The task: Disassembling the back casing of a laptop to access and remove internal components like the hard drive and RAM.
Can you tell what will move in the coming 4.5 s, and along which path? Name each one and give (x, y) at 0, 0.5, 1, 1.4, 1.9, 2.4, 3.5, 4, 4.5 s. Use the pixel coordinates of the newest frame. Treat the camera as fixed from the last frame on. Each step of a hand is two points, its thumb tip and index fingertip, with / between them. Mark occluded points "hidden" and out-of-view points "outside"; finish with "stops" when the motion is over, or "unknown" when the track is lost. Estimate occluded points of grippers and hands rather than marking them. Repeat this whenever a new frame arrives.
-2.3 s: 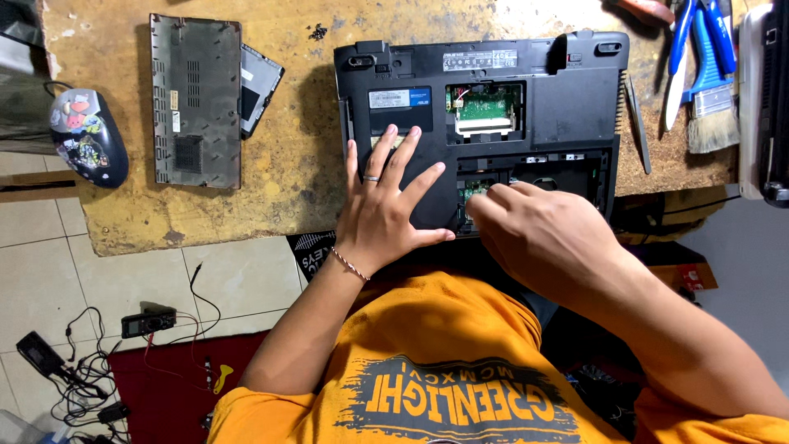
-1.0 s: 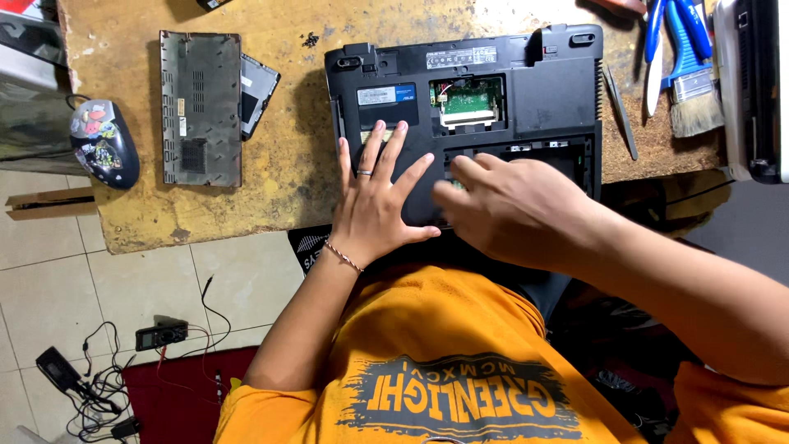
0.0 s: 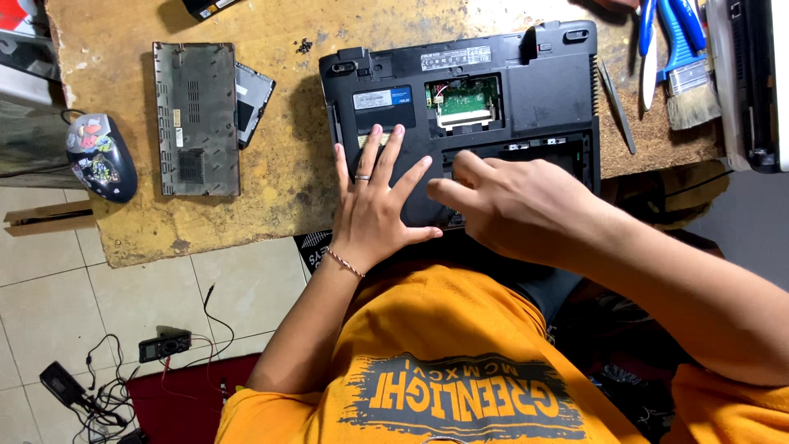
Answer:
left hand: (440, 236)/(430, 160) (446, 204)/(445, 183) (448, 212)/(449, 189) (445, 214)/(447, 187) (448, 213)/(447, 186) (446, 212)/(442, 189) (447, 211)/(443, 189) (450, 210)/(442, 189) (452, 213)/(448, 187)
right hand: (473, 208)/(460, 195) (463, 203)/(471, 194) (451, 217)/(467, 208) (461, 213)/(466, 205) (456, 210)/(475, 201) (464, 212)/(457, 195) (467, 215)/(469, 201) (464, 215)/(463, 199) (473, 210)/(477, 199)

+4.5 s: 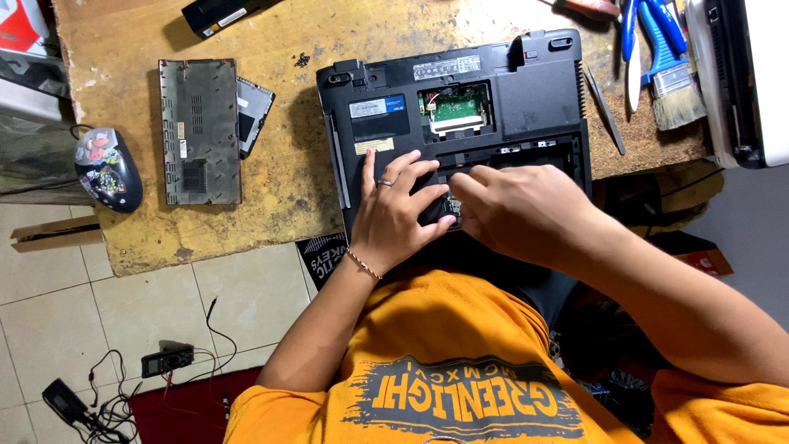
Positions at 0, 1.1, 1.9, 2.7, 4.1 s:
red-handled screwdriver: hidden (549, 201) (549, 187) (577, 182) (595, 144)
left hand: (448, 216)/(444, 191) (311, 137)/(309, 143) (296, 78)/(297, 81) (288, 119)/(293, 123) (403, 158)/(398, 128)
right hand: (468, 211)/(471, 200) (535, 210)/(538, 201) (552, 187)/(560, 181) (575, 183)/(589, 178) (600, 140)/(609, 140)

